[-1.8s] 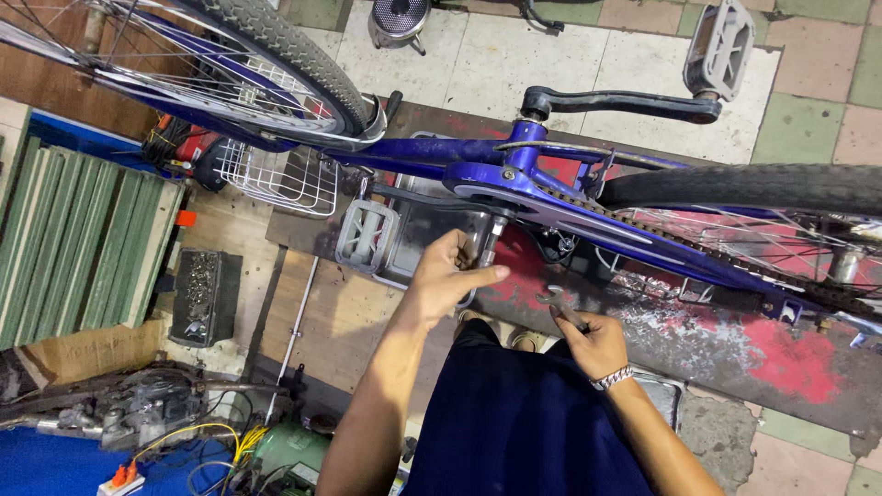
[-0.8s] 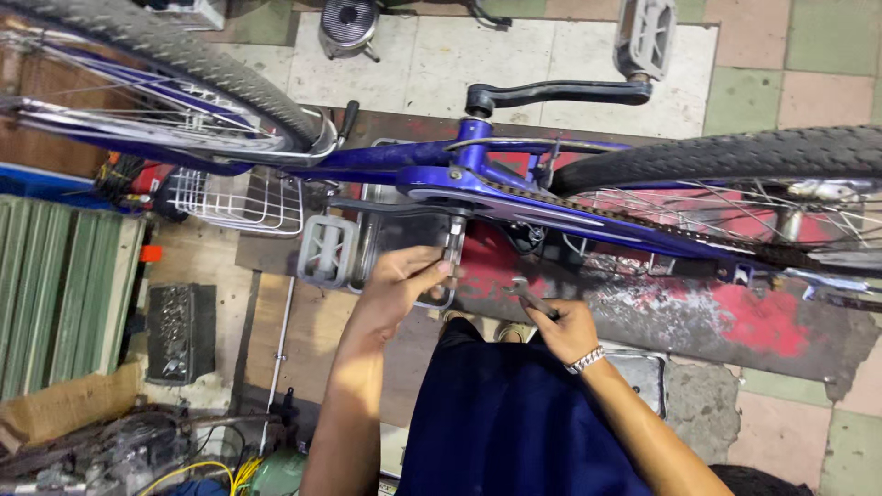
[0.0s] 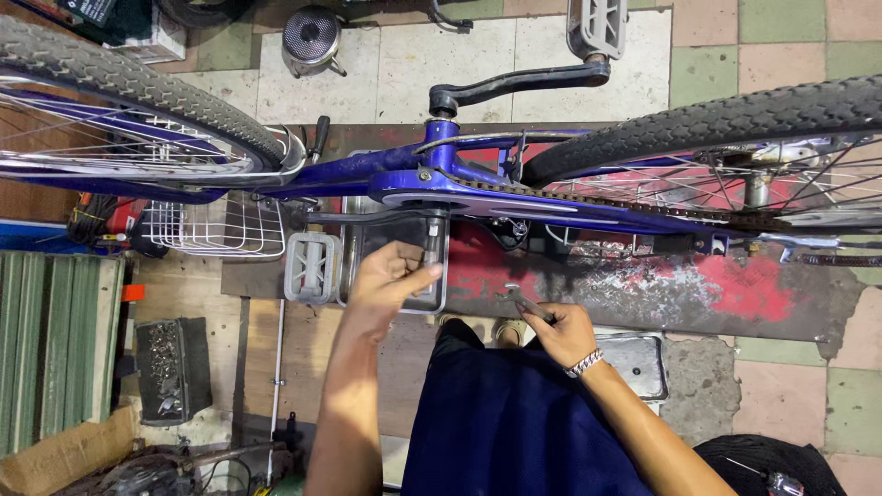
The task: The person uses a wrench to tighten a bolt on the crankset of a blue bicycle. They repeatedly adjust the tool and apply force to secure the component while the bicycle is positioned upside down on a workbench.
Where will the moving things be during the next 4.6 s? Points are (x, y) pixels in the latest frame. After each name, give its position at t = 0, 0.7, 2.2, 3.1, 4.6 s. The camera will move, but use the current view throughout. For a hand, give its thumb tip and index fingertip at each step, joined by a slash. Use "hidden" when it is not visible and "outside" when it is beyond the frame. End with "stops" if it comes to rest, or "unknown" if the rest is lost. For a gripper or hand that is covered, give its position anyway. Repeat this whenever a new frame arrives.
steel combination wrench: (536, 311) (534, 315) (549, 274) (542, 281) (548, 305)
steel crank puller bolt tool: (434, 242) (436, 245) (452, 267) (464, 284) (472, 289)
black crank arm with grey pedal: (372, 218) (372, 218) (418, 255) (409, 258) (416, 267)
left hand: (437, 269)/(432, 258) (434, 260)/(440, 262) (390, 251)/(380, 241) (390, 251)/(376, 248) (401, 258)/(387, 255)
right hand: (523, 312)/(525, 308) (525, 318)/(526, 312) (503, 276)/(529, 271) (534, 279)/(551, 284) (544, 309)/(541, 296)

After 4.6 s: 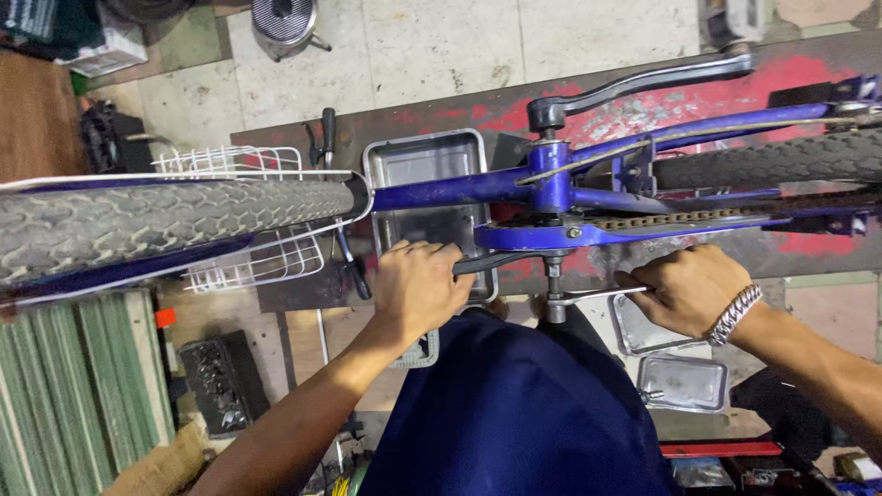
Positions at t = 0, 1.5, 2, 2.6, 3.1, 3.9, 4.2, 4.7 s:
steel combination wrench: (634, 289) (658, 299) (664, 302) (636, 311) (503, 283) (675, 315) (670, 327) (619, 315)
steel crank puller bolt tool: (555, 291) (556, 271) (562, 281) (552, 299) (545, 292) (564, 287) stops
black crank arm with grey pedal: (473, 265) (484, 243) (483, 251) (478, 272) (488, 261) stops
left hand: (471, 270)/(453, 269) (481, 250)/(460, 248) (472, 265)/(452, 261) (470, 283)/(449, 277) (498, 257)/(482, 254) (482, 273)/(461, 259) stops
right hand: (632, 296)/(621, 279) (649, 298)/(672, 310) (676, 301)/(706, 322) (640, 315)/(649, 308) (472, 267)/(474, 240) (667, 326)/(683, 321) (663, 341)/(699, 329) (632, 329)/(647, 333)

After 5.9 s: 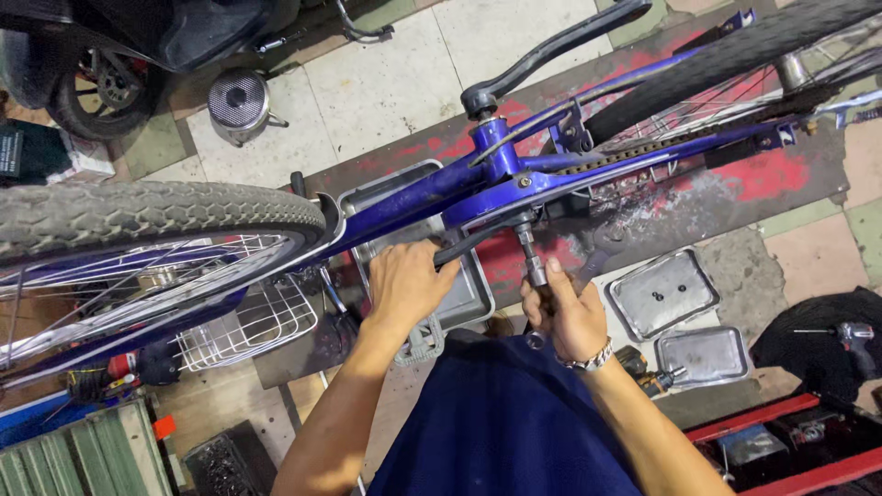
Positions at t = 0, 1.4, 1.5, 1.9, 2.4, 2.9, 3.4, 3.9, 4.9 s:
steel combination wrench: (568, 292) (570, 277) (565, 279) (557, 274) (557, 274) (556, 278) (553, 276) (554, 286) (573, 292)
right hand: (545, 265)/(526, 290) (537, 264)/(534, 279) (541, 263)/(534, 277) (536, 265)/(524, 281) (537, 259)/(526, 281) (541, 259)/(523, 282) (546, 264)/(518, 284) (531, 278)/(520, 296) (567, 282)/(545, 296)

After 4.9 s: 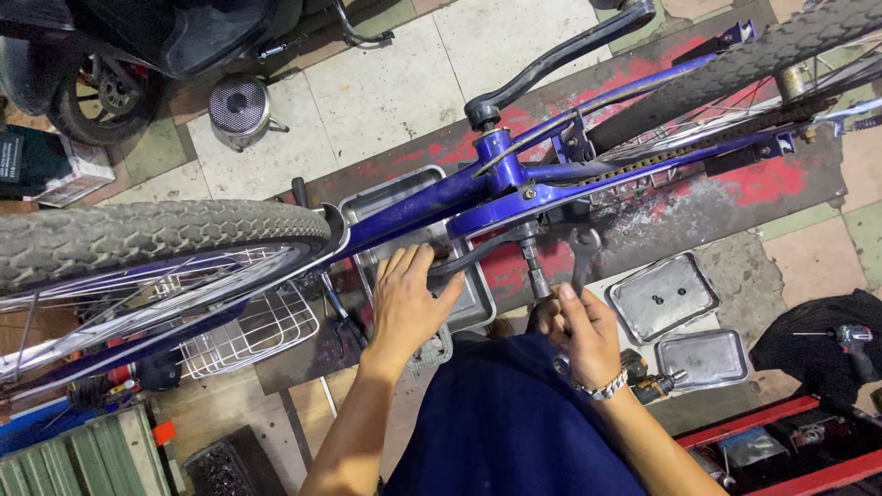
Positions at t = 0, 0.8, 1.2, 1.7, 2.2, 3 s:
steel combination wrench: (575, 298) (559, 263) (545, 260) (582, 244) (584, 258) (496, 218)
steel crank puller bolt tool: (533, 269) (533, 269) (507, 270) (505, 270) (516, 267) (472, 254)
left hand: (460, 276)/(440, 259) (471, 263)/(452, 270) (453, 264)/(444, 267) (439, 273)/(419, 272) (468, 284)/(435, 258) (479, 242)/(473, 249)
right hand: (569, 288)/(547, 302) (551, 259)/(564, 287) (532, 258)/(549, 281) (541, 257)/(576, 255) (551, 265)/(562, 263) (467, 225)/(475, 241)

